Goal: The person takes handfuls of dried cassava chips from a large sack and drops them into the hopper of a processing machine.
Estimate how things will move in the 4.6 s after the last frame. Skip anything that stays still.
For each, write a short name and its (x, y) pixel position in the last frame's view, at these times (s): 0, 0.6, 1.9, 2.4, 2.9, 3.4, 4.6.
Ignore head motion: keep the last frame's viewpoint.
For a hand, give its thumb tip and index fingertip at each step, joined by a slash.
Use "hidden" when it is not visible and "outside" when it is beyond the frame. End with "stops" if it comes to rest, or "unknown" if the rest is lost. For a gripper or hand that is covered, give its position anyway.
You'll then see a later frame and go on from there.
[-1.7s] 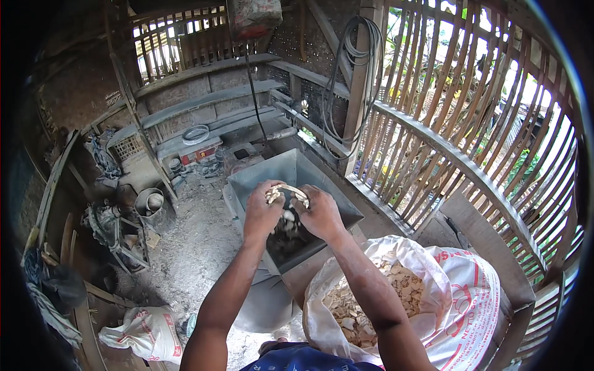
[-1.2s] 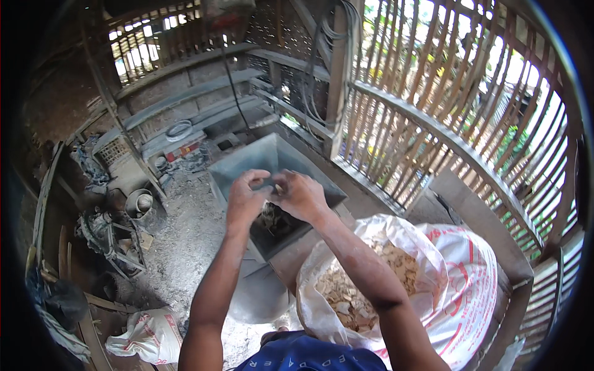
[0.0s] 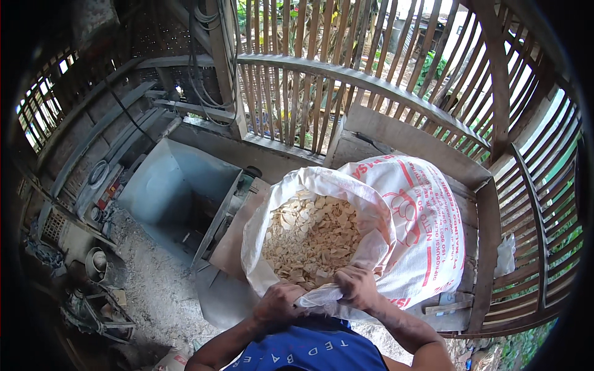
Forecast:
handful of dried cassava chips: hidden hidden (309, 221) (319, 198) (206, 131) (175, 185) (174, 185)
left hand: (310, 313)/(307, 294) (309, 312)/(305, 295) (293, 217)/(294, 210) (303, 192)/(305, 182) (182, 125)/(184, 115) (156, 171)/(164, 175) (175, 191)/(169, 189)
right hand: (337, 298)/(341, 284) (334, 300)/(333, 274) (303, 222)/(313, 208) (314, 199)/(324, 181) (196, 129)/(210, 107) (164, 183)/(167, 171) (177, 191)/(180, 177)

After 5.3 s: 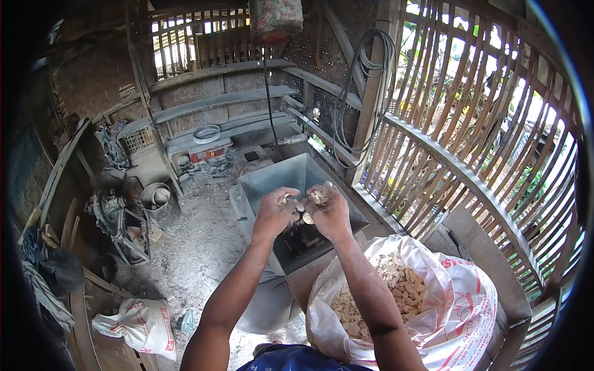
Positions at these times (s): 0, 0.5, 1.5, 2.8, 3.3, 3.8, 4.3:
handful of dried cassava chips: hidden hidden hidden (376, 280) (380, 282) (394, 281) (392, 219)
left hand: (293, 203)/(296, 196) (299, 208)/(298, 198) (362, 282)/(372, 271) (385, 285)/(373, 264) (386, 283)/(378, 264) (398, 281)/(394, 259) (397, 218)/(391, 190)
right hand: (305, 202)/(311, 195) (309, 201)/(311, 194) (392, 288)/(397, 282) (383, 273)/(390, 265) (395, 274)/(388, 270) (409, 274)/(403, 268) (413, 206)/(401, 199)

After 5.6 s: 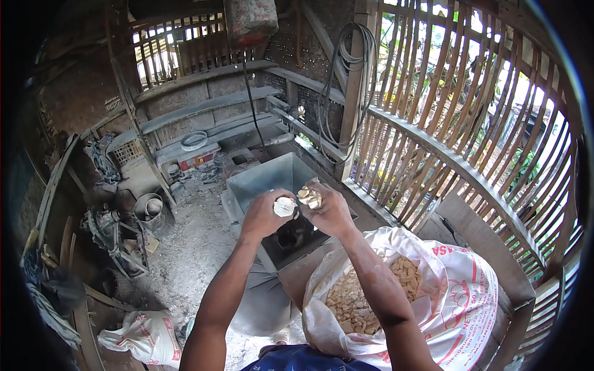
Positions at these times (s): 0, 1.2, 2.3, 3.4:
left hand: (291, 214)/(291, 198) (286, 211)/(285, 202) (353, 318)/(343, 279) (366, 333)/(344, 288)
right hand: (305, 206)/(305, 191) (295, 212)/(305, 191) (372, 280)/(384, 275) (359, 297)/(365, 290)

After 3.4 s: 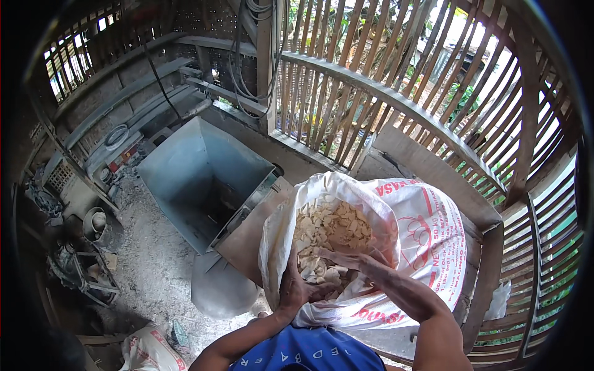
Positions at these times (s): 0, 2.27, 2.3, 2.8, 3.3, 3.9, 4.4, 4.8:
handful of dried cassava chips: (317, 271) (277, 146) (269, 139) (207, 169) (215, 168) (214, 174) (221, 198) hidden
left hand: (332, 289)/(293, 248) (288, 142)/(263, 132) (276, 129)/(252, 122) (205, 176)/(199, 164) (208, 189)/(203, 173) (204, 184)/(204, 179) (208, 193)/(200, 179) (195, 174)/(192, 168)
right hand: (312, 254)/(317, 244) (288, 126)/(278, 121) (281, 109)/(266, 110) (208, 158)/(204, 156) (224, 169)/(226, 153) (230, 176)/(225, 164) (229, 176)/(218, 169) (300, 180)/(286, 171)

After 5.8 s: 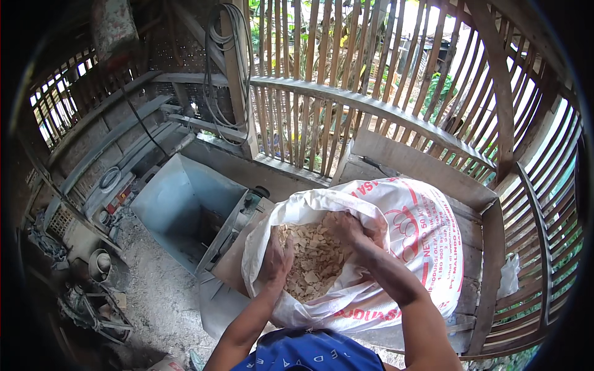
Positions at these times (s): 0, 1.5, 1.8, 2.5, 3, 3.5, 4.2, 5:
left hand: (291, 240)/(274, 227) (284, 259)/(285, 255) (289, 259)/(289, 256) (292, 259)/(295, 256) (278, 252)/(282, 250) (289, 258)/(288, 253) (300, 278)/(268, 256) (297, 256)/(282, 247)
right hand: (326, 218)/(335, 204) (306, 238)/(318, 231) (306, 239)/(317, 232) (304, 240)/(315, 230) (302, 241)/(316, 232) (303, 240)/(316, 230) (302, 239)/(313, 234) (291, 250)/(291, 250)

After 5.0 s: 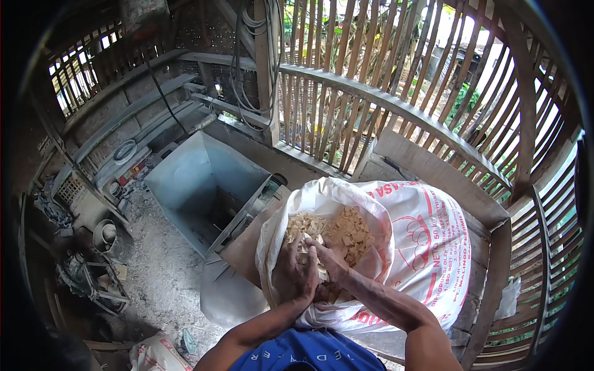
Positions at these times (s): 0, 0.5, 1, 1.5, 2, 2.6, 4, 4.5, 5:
handful of dried cassava chips: (312, 256) (322, 204) (205, 169) (206, 177) (207, 193) hidden hidden hidden hidden
handful of dried cassava chips: hidden hidden hidden hidden hidden hidden (272, 147) (215, 173) (204, 177)
left hand: (312, 248)/(299, 237) (323, 205)/(319, 178) (193, 155)/(190, 143) (204, 182)/(199, 174) (211, 198)/(198, 179) (304, 255)/(295, 239) (257, 136)/(254, 118) (193, 148)/(197, 148) (200, 164)/(192, 168)
right hand: (307, 242)/(306, 242) (328, 187)/(326, 182) (196, 147)/(199, 150) (202, 181)/(215, 171) (226, 196)/(224, 176) (320, 231)/(330, 221) (267, 137)/(272, 125) (205, 157)/(213, 153) (201, 181)/(215, 174)

